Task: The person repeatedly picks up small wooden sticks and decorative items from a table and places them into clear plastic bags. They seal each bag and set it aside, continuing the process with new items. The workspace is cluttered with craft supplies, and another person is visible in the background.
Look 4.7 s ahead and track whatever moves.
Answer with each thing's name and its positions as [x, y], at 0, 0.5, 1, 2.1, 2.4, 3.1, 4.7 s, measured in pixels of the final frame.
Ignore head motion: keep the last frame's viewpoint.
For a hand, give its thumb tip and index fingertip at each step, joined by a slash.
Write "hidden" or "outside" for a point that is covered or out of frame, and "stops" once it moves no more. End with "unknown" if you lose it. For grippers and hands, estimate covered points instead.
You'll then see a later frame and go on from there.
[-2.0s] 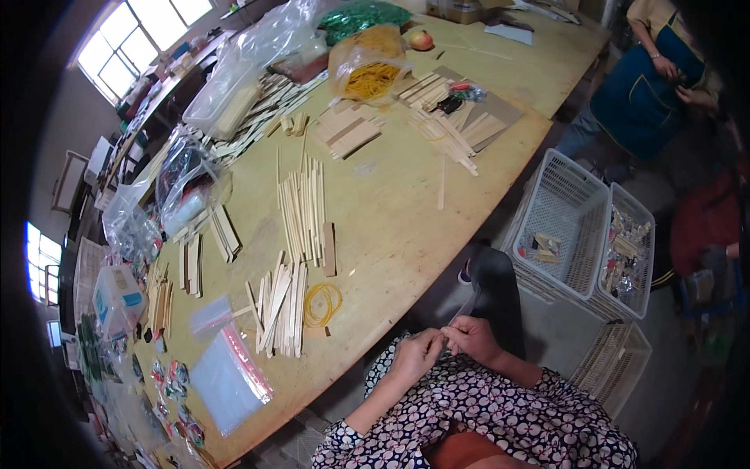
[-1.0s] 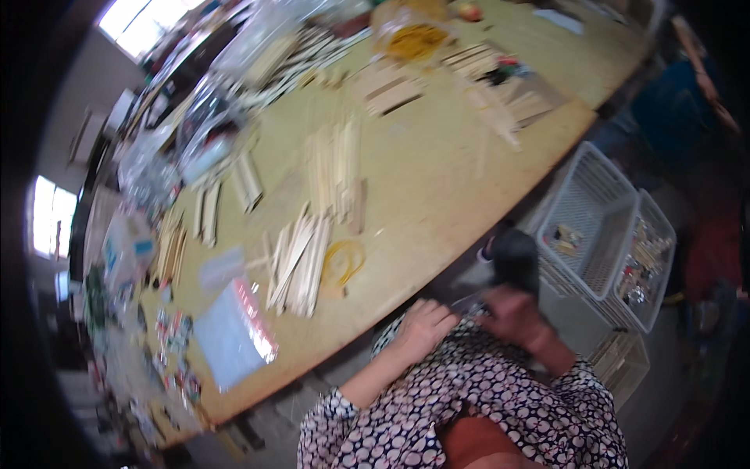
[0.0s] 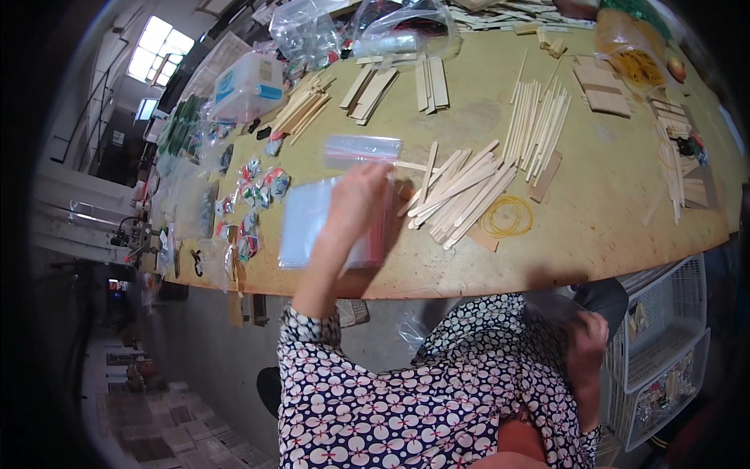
bunch of short wooden sticks: hidden hidden hidden [316, 122] [309, 127] [309, 123] [332, 88]
left hand: [382, 185]/[389, 172] [316, 120]/[319, 117] [301, 111]/[291, 106] [321, 142]/[310, 139] [312, 140]/[305, 143] [314, 135]/[308, 138] [349, 105]/[339, 112]
right hand: [575, 332]/[574, 324] [577, 329]/[580, 320] [577, 326]/[580, 313] [575, 320]/[575, 313] [575, 319]/[577, 311] [576, 321]/[577, 303] [578, 329]/[580, 316]

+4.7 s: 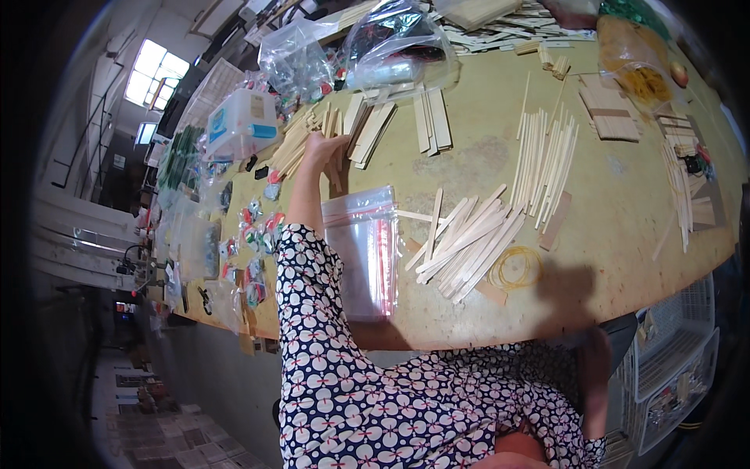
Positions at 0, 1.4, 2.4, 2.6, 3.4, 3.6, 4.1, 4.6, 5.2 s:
clear plastic zip bag: hidden [561, 327] [559, 312] [545, 317] [544, 329] [546, 322] [546, 329] [564, 330] [571, 323]
bunch of short wooden sticks: [329, 122] [339, 132] [508, 271] [535, 327] [548, 322] [534, 332] [543, 332] [553, 328] [546, 331]
small packet of red and grey parts: hidden hidden hidden hidden hidden hidden [285, 218] [405, 250] [571, 352]
left hand: [347, 139]/[338, 146] [350, 152]/[336, 152] [500, 314]/[511, 290] [507, 334]/[516, 317] [512, 328]/[522, 308] [504, 341]/[503, 328] [293, 217]/[282, 211] [379, 274]/[378, 253] [557, 360]/[573, 341]
right hand: [585, 348]/[587, 336] [575, 345]/[579, 340] [565, 340]/[566, 337] [559, 345]/[561, 341] [554, 359]/[556, 355] [558, 358]/[557, 350] [570, 351]/[570, 343] [573, 363]/[573, 357] [568, 369]/[571, 364]

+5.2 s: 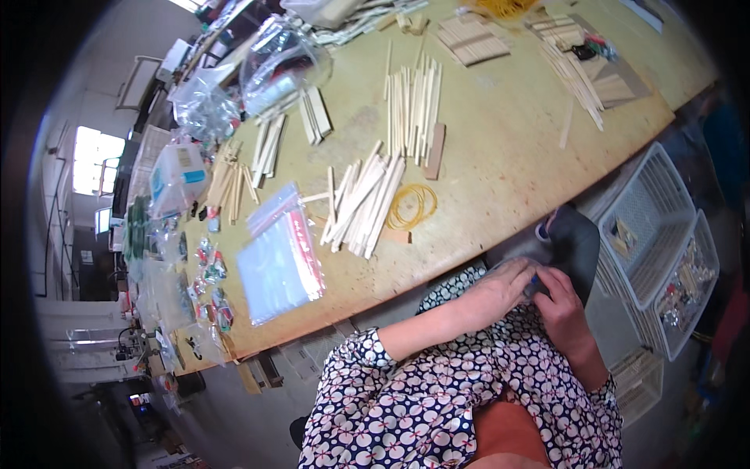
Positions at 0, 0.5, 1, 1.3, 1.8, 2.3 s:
bunch of short wooden sticks: [502, 272] [499, 277] [508, 266] [514, 258] hidden hidden
small packet of red and grey parts: [533, 283] [520, 278] [524, 267] [535, 268] [525, 277] [523, 286]
small wooden block: hidden [416, 20] [404, 31] [401, 60] [517, 283] [505, 276]
left hand: [521, 296]/[531, 271] [418, 63]/[425, 45] [402, 35]/[400, 28] [390, 49]/[399, 44] [509, 293]/[507, 281] [482, 286]/[488, 268]

